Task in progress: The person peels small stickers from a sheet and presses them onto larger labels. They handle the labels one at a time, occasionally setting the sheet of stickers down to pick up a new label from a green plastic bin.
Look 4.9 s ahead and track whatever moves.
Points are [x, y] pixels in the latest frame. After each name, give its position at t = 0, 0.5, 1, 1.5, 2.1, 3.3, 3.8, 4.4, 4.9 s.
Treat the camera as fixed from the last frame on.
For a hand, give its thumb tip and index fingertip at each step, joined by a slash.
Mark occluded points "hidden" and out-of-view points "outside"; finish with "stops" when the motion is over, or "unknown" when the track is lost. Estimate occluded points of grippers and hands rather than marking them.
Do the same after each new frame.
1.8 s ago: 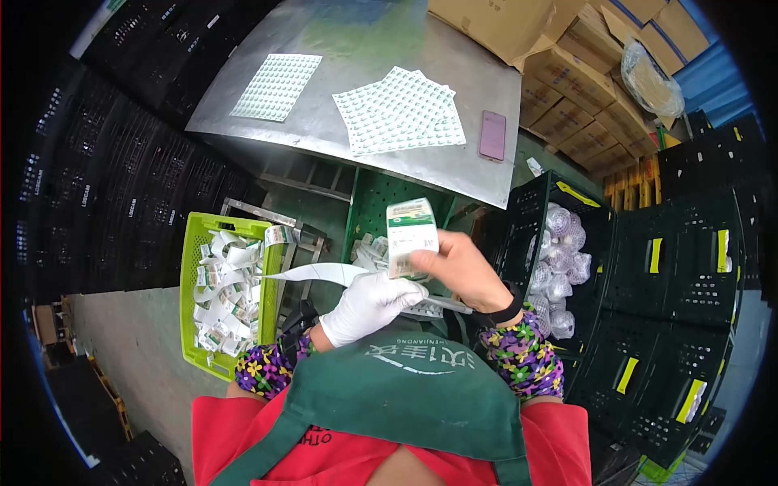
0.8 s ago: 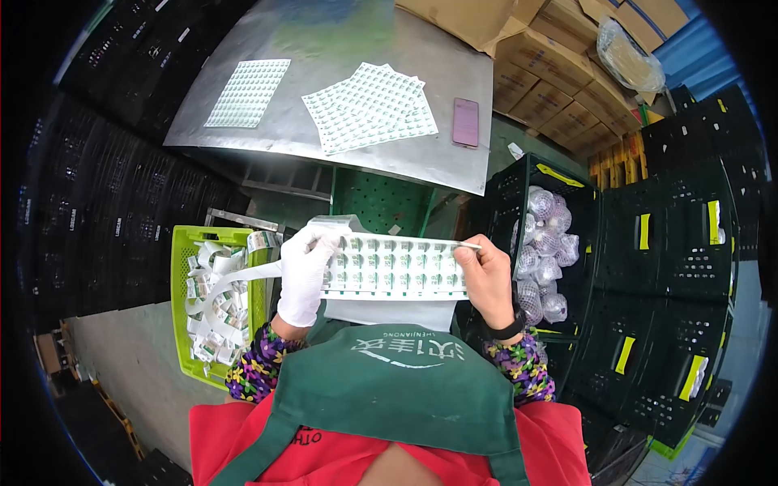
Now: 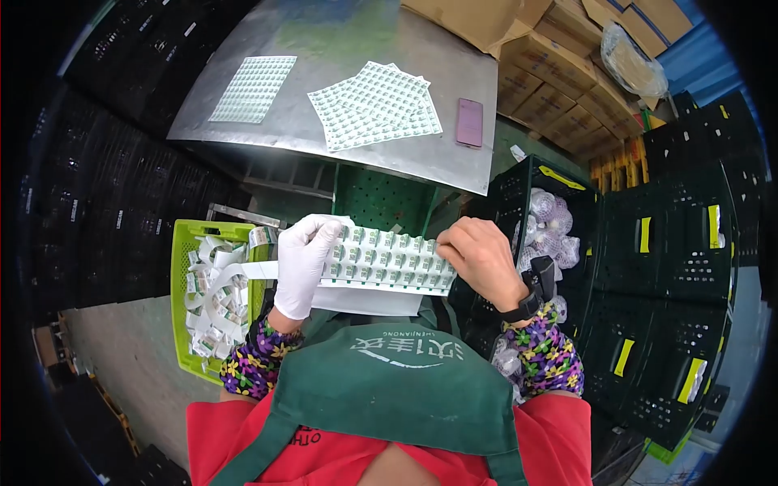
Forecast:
folded sheet of small green stickers: [384, 264] [382, 260] [415, 298] [416, 307] [419, 281] [401, 279] [396, 275] [386, 269] [397, 273]
long strip of green and white labels: [338, 222] [340, 220] [399, 232] [385, 240] [379, 250] [374, 243] [367, 244] [337, 220] [363, 230]
left hand: [337, 223]/[344, 222] [352, 240]/[357, 240] [394, 287]/[398, 287] [402, 285]/[406, 280] [395, 289]/[402, 277] [391, 276]/[392, 271] [381, 272]/[382, 260] [345, 233]/[349, 232] [375, 269]/[378, 263]
right hand: [444, 249]/[445, 239] [448, 225]/[449, 227] [425, 176]/[424, 184] [403, 217]/[405, 218] [391, 240]/[398, 247] [399, 240]/[397, 220] [396, 248]/[402, 227] [422, 253]/[430, 244] [400, 235]/[403, 237]

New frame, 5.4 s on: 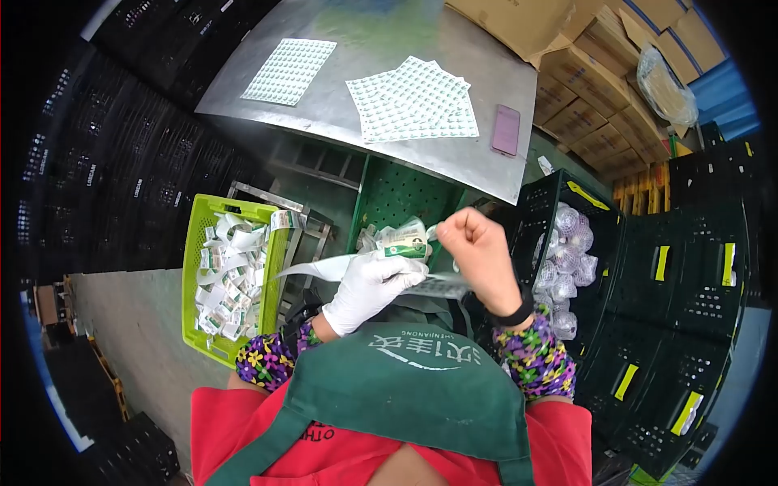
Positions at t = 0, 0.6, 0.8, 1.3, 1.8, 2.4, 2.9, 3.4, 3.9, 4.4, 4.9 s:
folded sheet of small green stickers: [438, 286] [447, 296] [433, 293] [448, 298] [463, 303] [462, 311] [426, 303] [430, 288] [456, 301] [475, 320] [459, 298]
long strip of green and white labels: [402, 242] [433, 228] [403, 230] [411, 243] [456, 236] [452, 244] [416, 251] [416, 245] [451, 245] [471, 265] [461, 254]
left hand: [419, 279]/[420, 272] [429, 294]/[429, 289] [419, 278]/[418, 274] [423, 288]/[422, 277] [439, 297]/[443, 293] [441, 301]/[444, 295] [428, 289]/[425, 282] [405, 259]/[413, 254] [438, 242]/[446, 237] [461, 259]/[464, 260] [449, 247]/[456, 249]
right hand: [440, 227]/[443, 234] [450, 204]/[446, 212] [447, 219]/[446, 209] [426, 248]/[425, 242] [473, 212]/[460, 207] [484, 217]/[469, 211] [437, 267]/[439, 252] [462, 296]/[472, 273] [500, 317]/[506, 311] [514, 354]/[538, 339] [516, 344]/[541, 323]

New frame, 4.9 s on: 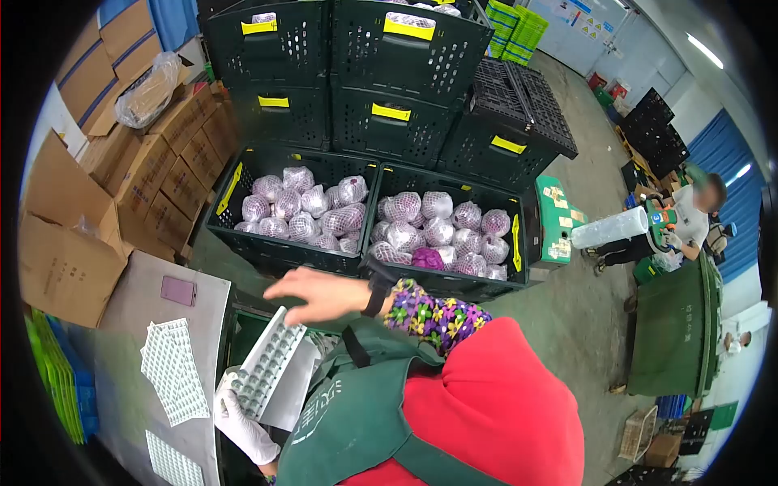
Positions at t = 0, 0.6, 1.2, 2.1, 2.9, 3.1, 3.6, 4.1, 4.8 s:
folded sheet of small green stickers: [270, 368] [267, 377] [263, 407] [284, 401] [282, 404] [268, 412] [264, 413] [274, 412] [289, 398]
long strip of green and white labels: [231, 375] [226, 392] [236, 408] [221, 402] [216, 406] [237, 424] [240, 425] [244, 423] [234, 402]
left hand: [224, 389]/[230, 379] [227, 394]/[233, 388] [245, 408]/[247, 403] [270, 413]/[273, 408] [268, 417]/[267, 408] [254, 424]/[254, 417] [262, 424]/[257, 419] [261, 422]/[264, 414] [284, 415]/[288, 411]
right hand: [293, 315]/[273, 291] [284, 322]/[292, 320] [244, 399]/[226, 399] [172, 381]/[178, 382] [169, 377]/[174, 378] [216, 404]/[222, 400] [235, 410]/[243, 400] [228, 401]/[219, 397] [207, 393]/[210, 393]

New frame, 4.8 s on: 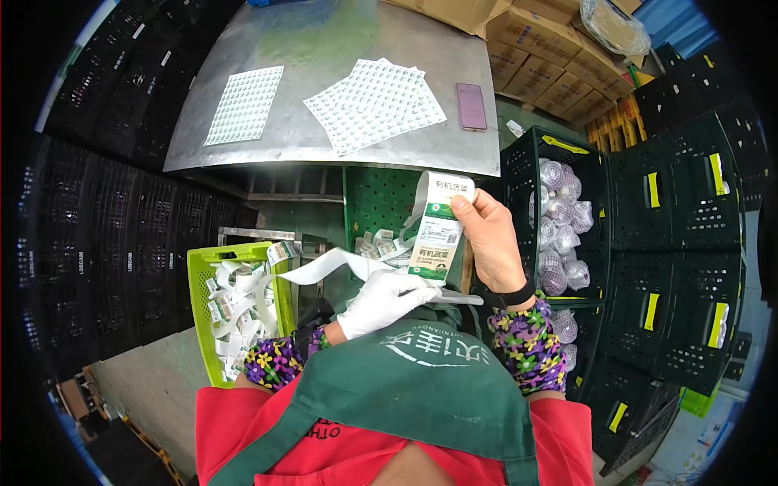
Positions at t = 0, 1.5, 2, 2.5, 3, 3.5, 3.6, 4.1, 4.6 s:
folded sheet of small green stickers: [452, 298] [423, 290] [436, 297] [437, 307] [428, 285] [418, 209] [422, 199] [430, 166] [417, 152]
long strip of green and white labels: [438, 232] [396, 239] [403, 255] [409, 243] [401, 235] [366, 172] [378, 163] [385, 128] [320, 153]
left hand: [430, 293]/[429, 292] [408, 269]/[411, 261] [409, 289]/[418, 280] [417, 290]/[425, 285] [419, 269]/[420, 260] [364, 183]/[370, 183] [369, 174]/[375, 177] [384, 137]/[389, 138] [372, 132]/[375, 138]
right hand: [452, 201]/[447, 202] [436, 267]/[441, 268] [464, 238]/[460, 246] [453, 215]/[449, 218] [423, 239]/[429, 234] [484, 202]/[488, 190] [471, 210]/[475, 192] [471, 177]/[473, 162] [468, 148]/[467, 160]

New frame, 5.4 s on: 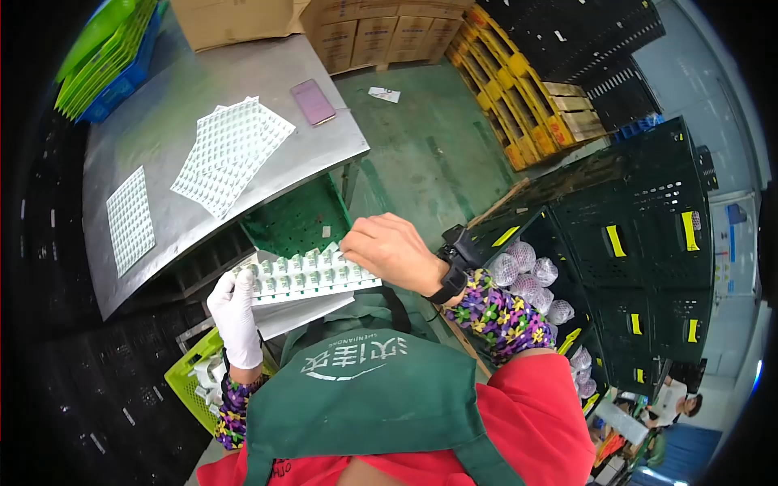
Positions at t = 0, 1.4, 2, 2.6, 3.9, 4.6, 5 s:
folded sheet of small green stickers: [310, 278] [340, 260] [329, 277] [336, 277] [313, 271] [333, 281] [354, 289]
long strip of green and white labels: [247, 262] [291, 233] [283, 243] [290, 249] [261, 247] [289, 260] [302, 238]
left hand: [248, 271]/[256, 272] [323, 271]/[322, 261] [319, 270]/[315, 262] [319, 274]/[317, 267] [278, 265]/[282, 259] [320, 288]/[317, 276] [337, 294]/[338, 285]
right hand: [351, 255]/[350, 247] [295, 219]/[296, 227] [302, 237]/[304, 226] [307, 240]/[297, 221] [322, 231]/[326, 230] [306, 256]/[317, 255] [299, 211]/[305, 217]

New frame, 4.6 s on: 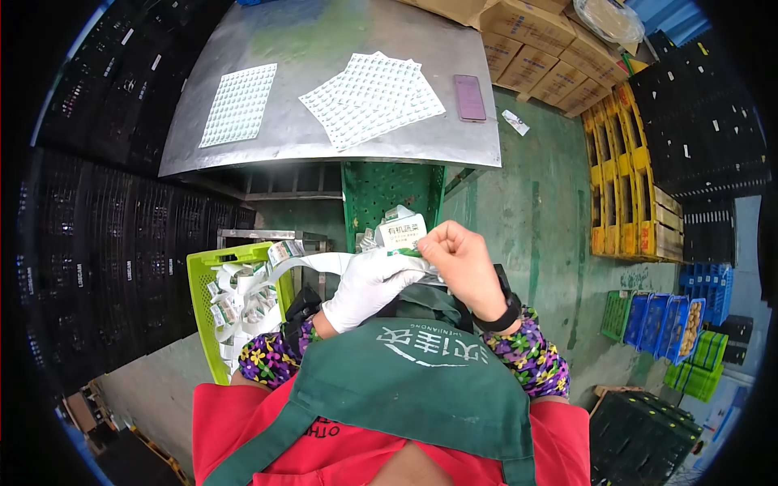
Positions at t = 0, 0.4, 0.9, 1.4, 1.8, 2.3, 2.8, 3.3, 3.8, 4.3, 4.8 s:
folded sheet of small green stickers: [430, 278] [444, 297] [430, 283] [436, 284] [428, 284] [416, 250] [410, 260] [441, 300] [427, 275] [438, 295] [433, 283]
long strip of green and white labels: [402, 236] [429, 224] [399, 237] [404, 234] [409, 237] [378, 210] [396, 224] [432, 226] [395, 234] [399, 221] [403, 248]
left hand: [415, 277]/[419, 265] [428, 292]/[431, 285] [416, 273]/[415, 265] [417, 273]/[419, 267] [419, 278]/[420, 266] [387, 234]/[393, 228] [404, 239]/[405, 242] [418, 286]/[422, 284] [409, 280]/[415, 266] [417, 285]/[421, 280] [419, 291]/[423, 280]
right hand: [423, 241]/[431, 247] [446, 199]/[445, 207] [422, 234]/[427, 223] [430, 227]/[436, 207] [426, 236]/[435, 212] [450, 258]/[458, 251] [428, 248]/[430, 239] [462, 170]/[462, 175] [420, 239]/[434, 241] [444, 213]/[442, 202] [420, 238]/[420, 234]

